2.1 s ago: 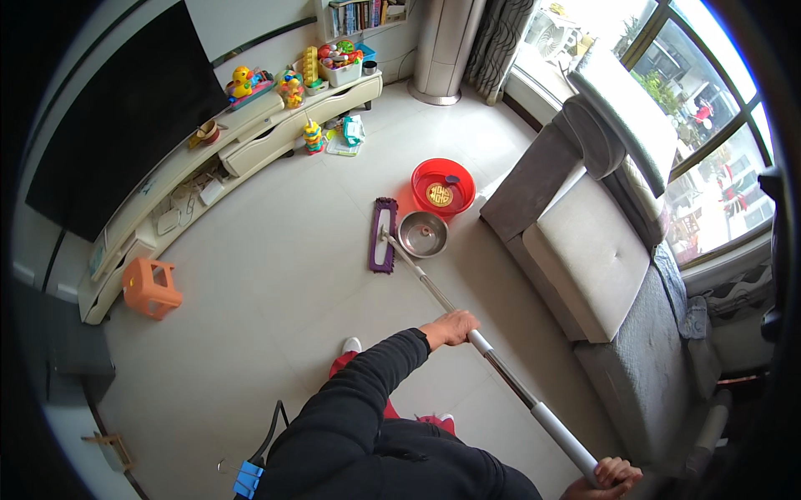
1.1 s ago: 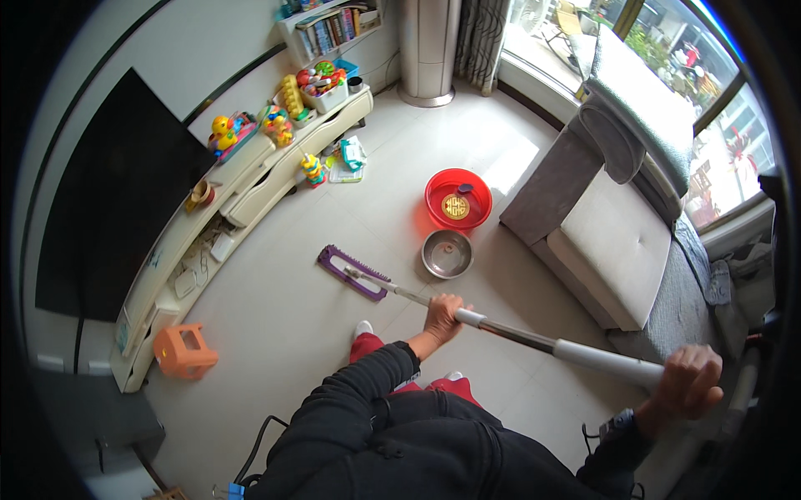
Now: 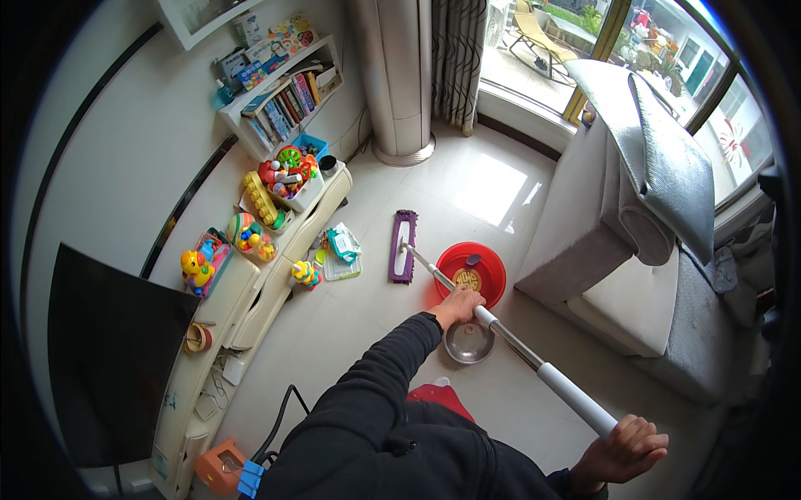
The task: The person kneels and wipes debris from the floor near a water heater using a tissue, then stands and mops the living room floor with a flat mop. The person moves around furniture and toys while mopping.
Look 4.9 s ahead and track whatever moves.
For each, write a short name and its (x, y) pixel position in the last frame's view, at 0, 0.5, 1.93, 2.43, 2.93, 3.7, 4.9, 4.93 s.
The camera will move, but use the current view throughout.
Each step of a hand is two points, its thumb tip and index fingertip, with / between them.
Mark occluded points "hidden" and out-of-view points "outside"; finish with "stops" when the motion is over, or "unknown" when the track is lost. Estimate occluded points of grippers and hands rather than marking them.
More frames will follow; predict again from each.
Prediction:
flat mop with purple head: (486, 316) (422, 191) (465, 160) (453, 88) (482, 115) (493, 84) (539, 100) (540, 101)
left hand: (474, 316)/(475, 314) (438, 217)/(429, 215) (477, 191)/(464, 196) (471, 136)/(461, 136) (488, 169)/(488, 166) (500, 132)/(490, 136) (535, 146)/(534, 144) (536, 149)/(535, 146)
right hand: (665, 450)/(634, 456) (561, 215)/(544, 231) (658, 91)/(661, 84) (506, 8)/(517, 23) (555, 26)/(553, 44) (587, 16)/(583, 26) (592, 41)/(586, 54) (596, 42)/(588, 54)

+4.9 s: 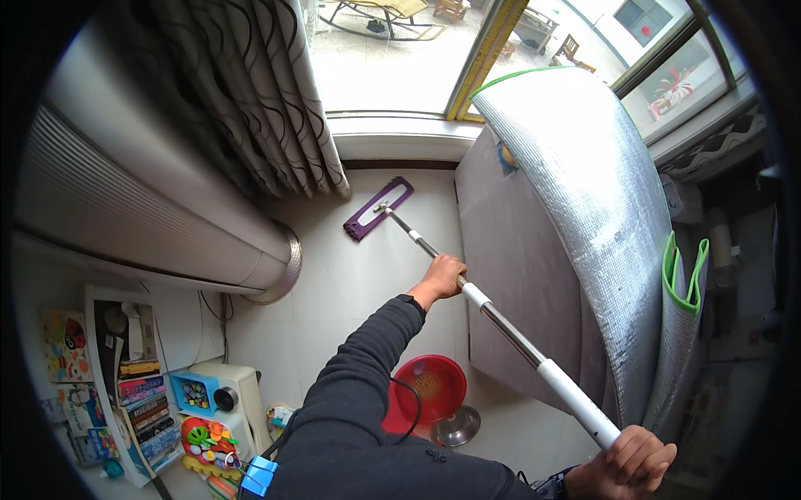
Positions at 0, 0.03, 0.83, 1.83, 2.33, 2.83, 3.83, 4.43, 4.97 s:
flat mop with purple head: (476, 295) (480, 302) (489, 459) (500, 277) (504, 297) (515, 411) (487, 493) outside outside
left hand: (459, 282)/(455, 278) (463, 289)/(459, 284) (458, 426)/(453, 419) (477, 267)/(480, 266) (480, 286)/(480, 279) (489, 385)/(489, 376) (482, 449)/(474, 440) (449, 458)/(449, 454) (430, 471)/(426, 469)

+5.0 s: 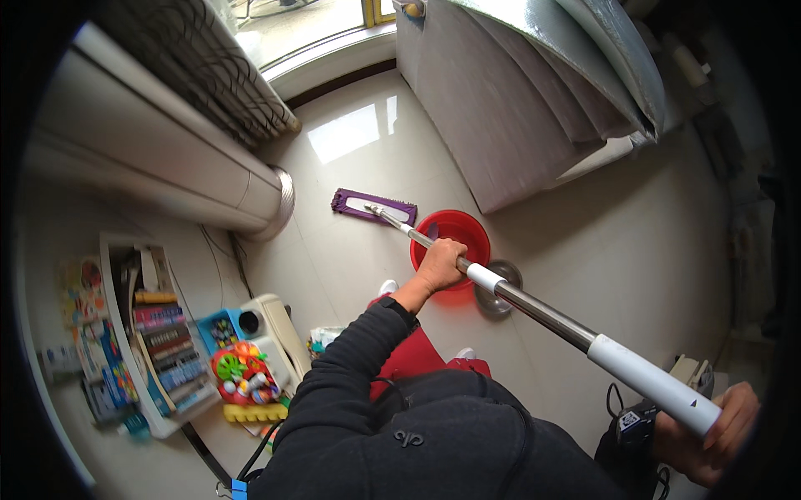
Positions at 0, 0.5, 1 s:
flat mop with purple head: (483, 276) (522, 356) (554, 382)
left hand: (466, 265)/(459, 261) (509, 351)/(501, 350) (518, 342)/(515, 338)

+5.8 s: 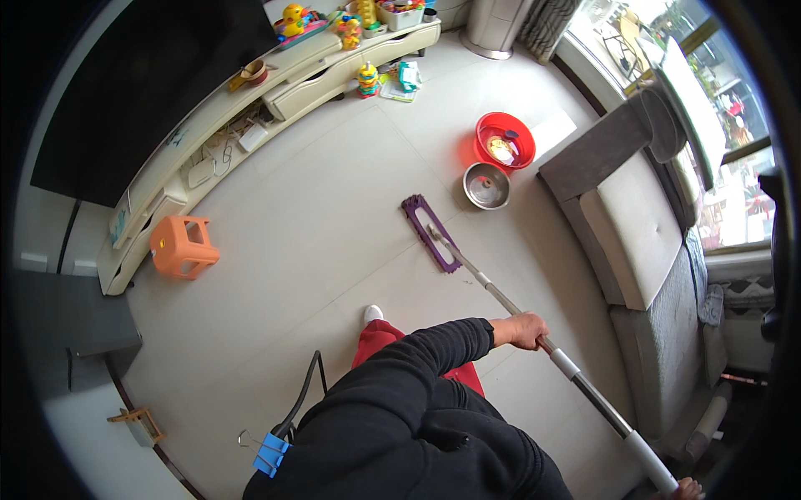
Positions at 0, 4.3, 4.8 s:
flat mop with purple head: (563, 362) (343, 475) (278, 482)
left hand: (535, 345)/(535, 340) (327, 470)/(322, 466) (288, 466)/(280, 464)

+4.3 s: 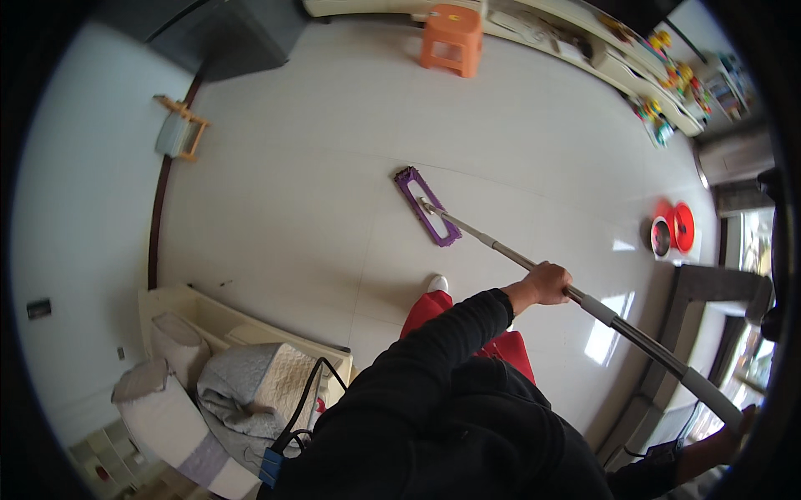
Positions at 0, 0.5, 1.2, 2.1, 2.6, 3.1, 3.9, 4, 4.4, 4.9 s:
flat mop with purple head: (597, 310) (542, 267) (423, 223) (256, 157) (479, 172) (333, 82) (224, 57) (233, 52) (398, 100) (293, 41)
left hand: (565, 299)/(558, 293) (521, 265)/(511, 256) (401, 228)/(398, 222) (319, 193)/(315, 191) (451, 172)/(443, 164) (351, 108)/(350, 107) (271, 99)/(267, 99) (282, 98)/(279, 99) (369, 107)/(370, 104) (316, 66)/(318, 65)

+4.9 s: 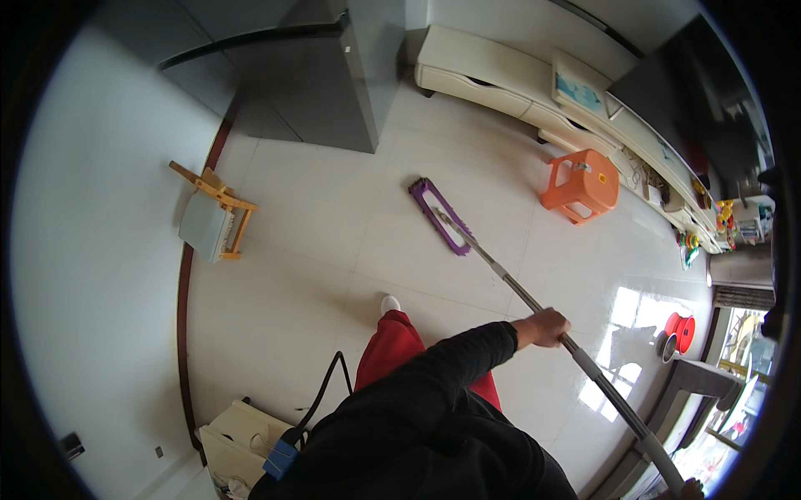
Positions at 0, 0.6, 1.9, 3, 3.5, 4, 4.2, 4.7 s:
flat mop with purple head: (584, 361) (357, 196) (473, 410) (263, 441) (478, 390) (319, 437) (269, 459) (318, 490)
left hand: (558, 341)/(556, 335) (372, 192)/(368, 193) (463, 369)/(453, 367) (300, 387)/(293, 394) (451, 402)/(444, 397) (337, 391)/(331, 391) (285, 411)/(282, 418) (328, 413)/(325, 424)

